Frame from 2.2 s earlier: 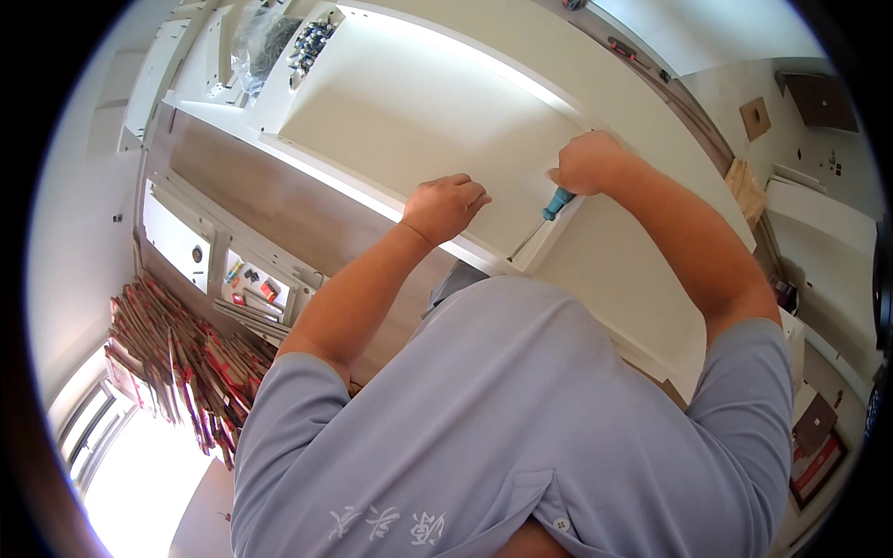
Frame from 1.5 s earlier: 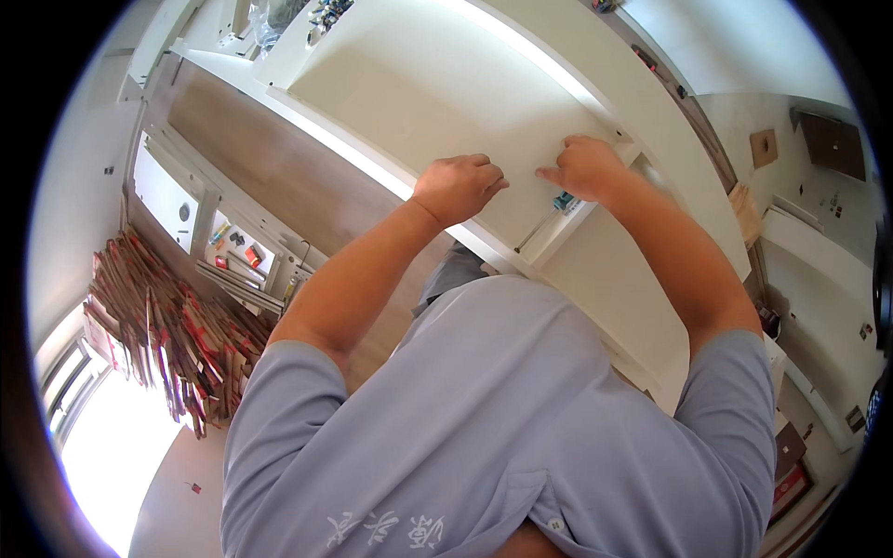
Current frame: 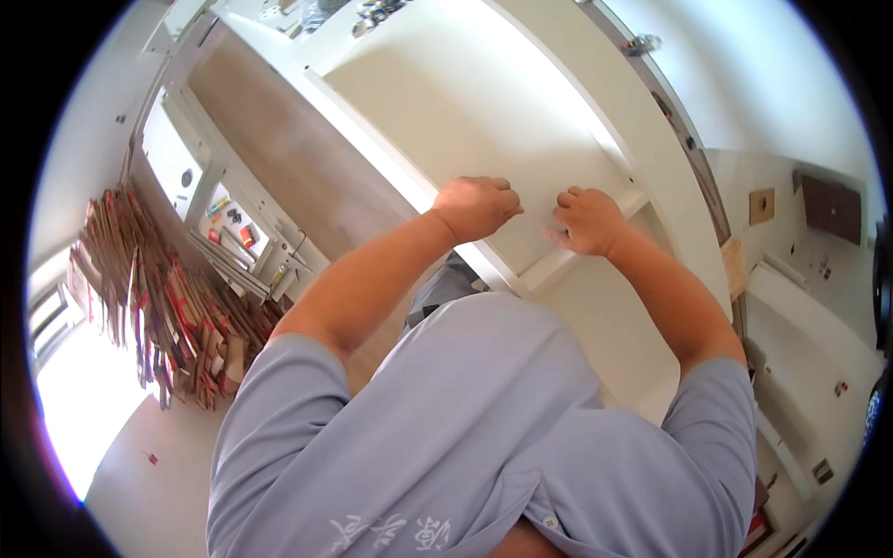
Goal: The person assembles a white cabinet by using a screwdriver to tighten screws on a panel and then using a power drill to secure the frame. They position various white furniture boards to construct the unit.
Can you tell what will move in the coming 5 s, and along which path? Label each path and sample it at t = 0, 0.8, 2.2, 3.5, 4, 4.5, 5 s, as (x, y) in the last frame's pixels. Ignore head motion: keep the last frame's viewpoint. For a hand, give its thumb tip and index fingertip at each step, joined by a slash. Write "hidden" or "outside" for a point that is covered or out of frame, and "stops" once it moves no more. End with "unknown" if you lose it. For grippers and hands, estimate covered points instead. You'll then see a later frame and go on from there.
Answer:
teal-handled screwdriver: (564, 234) (607, 237) (615, 356) (575, 312) (566, 310) stops
left hand: (516, 209)/(506, 208) (496, 161)/(500, 160) (592, 306)/(594, 307) (524, 228)/(518, 222) (536, 228)/(528, 222) (541, 232)/(532, 229) (538, 214)/(530, 212)
right hand: (545, 230)/(572, 226) (617, 226)/(623, 247) (616, 372)/(614, 360) (579, 326)/(578, 311) (569, 322)/(571, 311) (567, 313)/(569, 313) (573, 311)/(569, 319)

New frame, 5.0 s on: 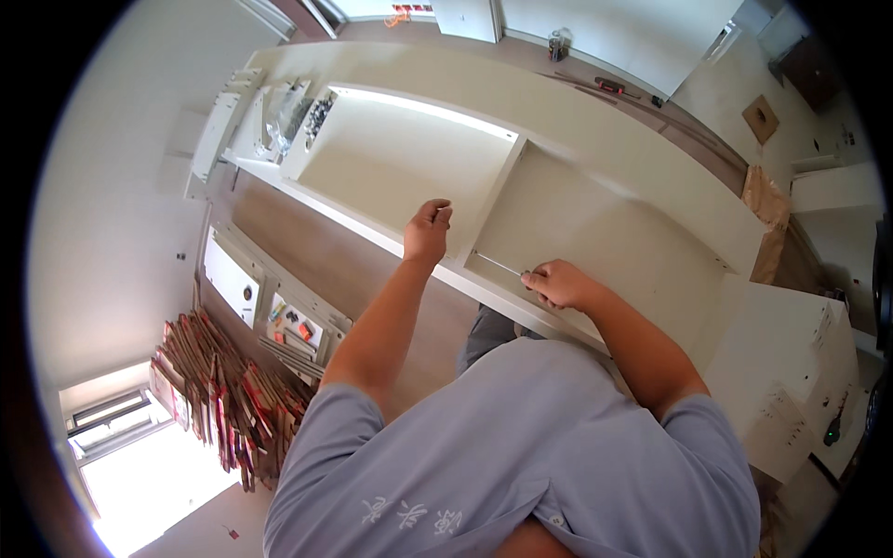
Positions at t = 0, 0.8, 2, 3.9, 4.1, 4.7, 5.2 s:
teal-handled screwdriver: (522, 275) (569, 295) (568, 193) (583, 290) (584, 289) (574, 273) (570, 212)
left hand: (447, 206)/(446, 209) (516, 242)/(520, 246) (471, 204)/(468, 212) (506, 231)/(513, 231) (526, 232)/(532, 235) (526, 227)/(534, 220) (462, 199)/(461, 205)
right hand: (524, 279)/(534, 292) (575, 308)/(572, 309) (585, 216)/(588, 198) (590, 324)/(592, 299) (592, 322)/(593, 300) (585, 299)/(581, 282) (579, 234)/(580, 222)

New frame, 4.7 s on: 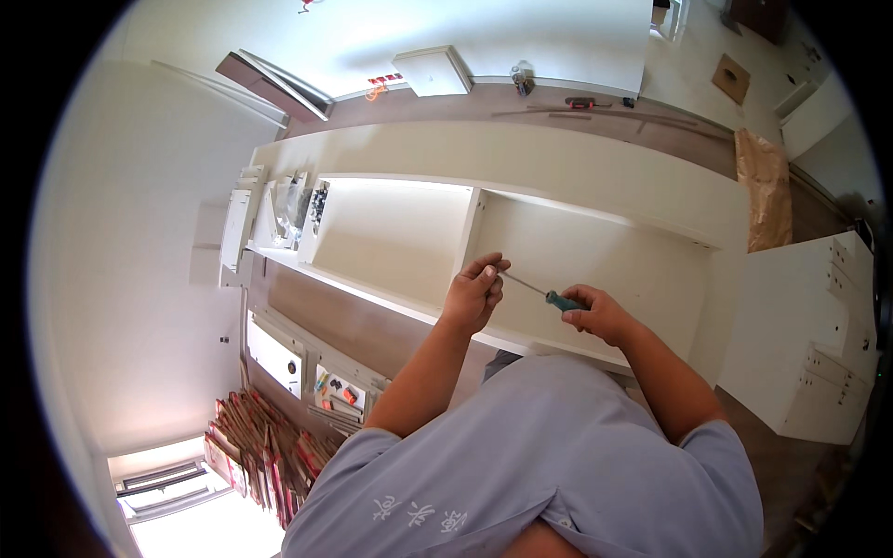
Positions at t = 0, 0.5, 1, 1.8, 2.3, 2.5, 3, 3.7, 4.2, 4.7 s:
teal-handled screwdriver: (550, 297) (540, 242) (536, 226) (529, 231) (526, 228) (536, 266) (559, 313) (548, 321) (554, 311) (531, 311)
left hand: (492, 266)/(500, 259) (446, 254)/(448, 259) (454, 256)/(456, 261) (456, 257)/(458, 261) (456, 250)/(458, 255) (438, 260)/(442, 258) (451, 274)/(466, 285) (498, 286)/(503, 292) (497, 287)/(504, 272) (413, 265)/(419, 265)
right hand: (563, 318)/(561, 303) (551, 260)/(553, 248) (547, 237)/(548, 226) (547, 236)/(548, 240) (538, 257)/(539, 249) (541, 297)/(545, 287) (568, 341)/(572, 324) (565, 348)/(567, 332) (566, 328)/(566, 313) (544, 324)/(545, 309)

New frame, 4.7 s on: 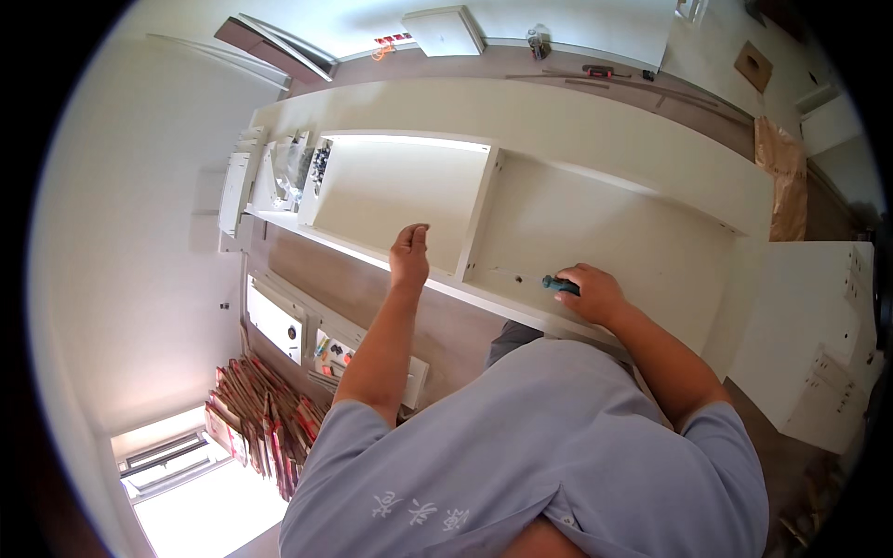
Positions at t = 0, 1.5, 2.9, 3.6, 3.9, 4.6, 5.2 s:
teal-handled screwdriver: (547, 282) (533, 269) (524, 273) (527, 278) (542, 277) (457, 336) (396, 341)
handful of small metal cam locks: hidden hidden hidden hidden hidden (435, 334) (373, 343)
left hand: (422, 228)/(428, 227) (492, 251)/(494, 245) (446, 237)/(448, 235) (448, 234)/(448, 231) (448, 235)/(449, 232) (428, 305)/(443, 325) (368, 332)/(373, 327)
right hand: (561, 296)/(562, 280) (545, 283)/(546, 271) (531, 276)/(544, 269) (525, 281)/(538, 288) (549, 295)/(560, 279) (456, 351)/(464, 334) (399, 357)/(405, 335)

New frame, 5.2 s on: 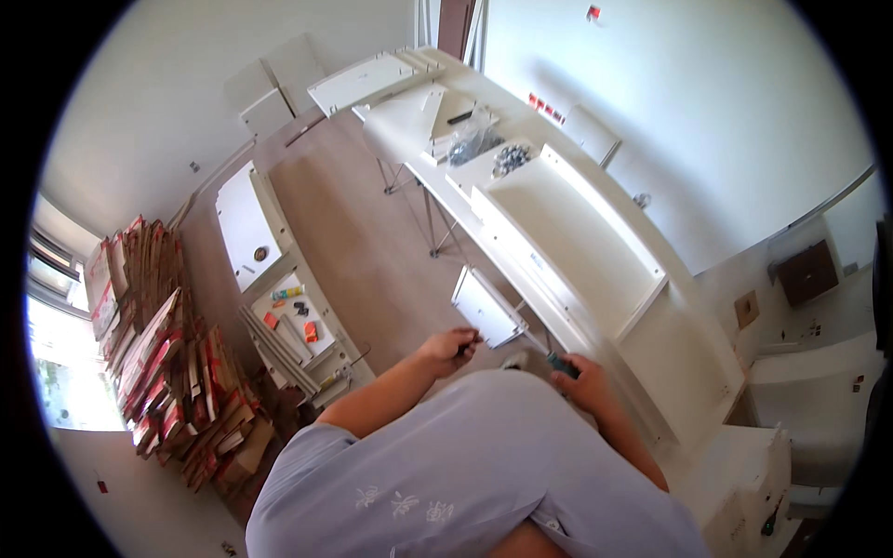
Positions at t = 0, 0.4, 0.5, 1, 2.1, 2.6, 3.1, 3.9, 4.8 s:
teal-handled screwdriver: (553, 360) (553, 295) (560, 278) (584, 246) (526, 189) (520, 190) (521, 195) (524, 205) (548, 227)
handful of small metal cam locks: (465, 346) (484, 274) (493, 267) (515, 256) hidden hidden hidden hidden (473, 186)
left hand: (471, 333)/(478, 331) (479, 261)/(489, 270) (490, 252)/(499, 262) (519, 240)/(522, 253) (474, 214)/(459, 216) (478, 213)/(466, 219) (480, 213)/(467, 219) (486, 217)/(469, 224) (477, 175)/(480, 180)
right hand: (554, 376)/(562, 359) (556, 317)/(554, 301) (564, 303)/(561, 289) (580, 275)/(579, 261) (538, 181)/(538, 185) (529, 181)/(531, 186) (531, 190)/(536, 196) (537, 192)/(546, 200) (577, 241)/(575, 255)

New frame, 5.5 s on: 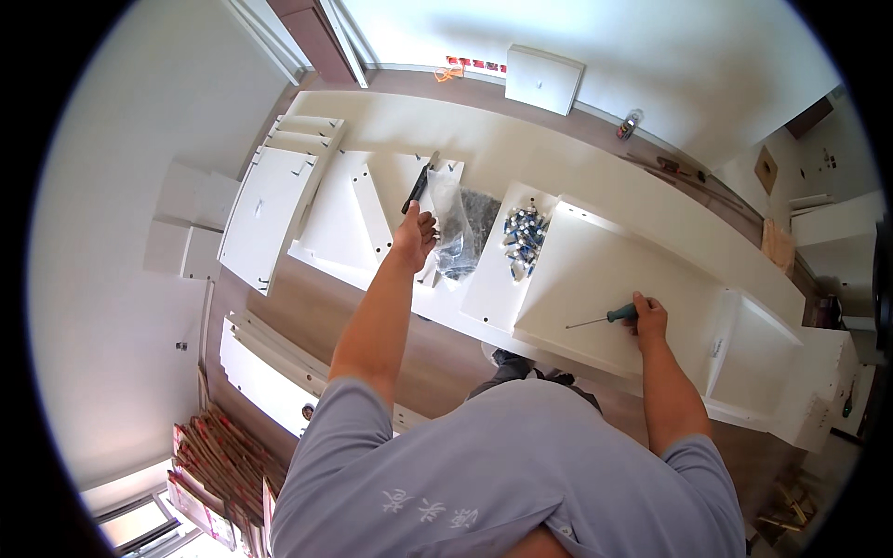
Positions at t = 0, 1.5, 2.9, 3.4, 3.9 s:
teal-handled screwdriver: (611, 315) (452, 226) (584, 305) stops
white cabinet frame with divider: (656, 310) (671, 327) (731, 386) (753, 361) (754, 360)
left hand: (412, 203)/(432, 214) (446, 255)/(441, 247) (627, 407)/(628, 387) (702, 289)/(691, 254) (563, 212)/(545, 184)
right hand: (636, 293)/(635, 303) (598, 374)/(609, 362) (733, 432)/(743, 422) (808, 358)/(811, 345) (818, 368)/(824, 358)

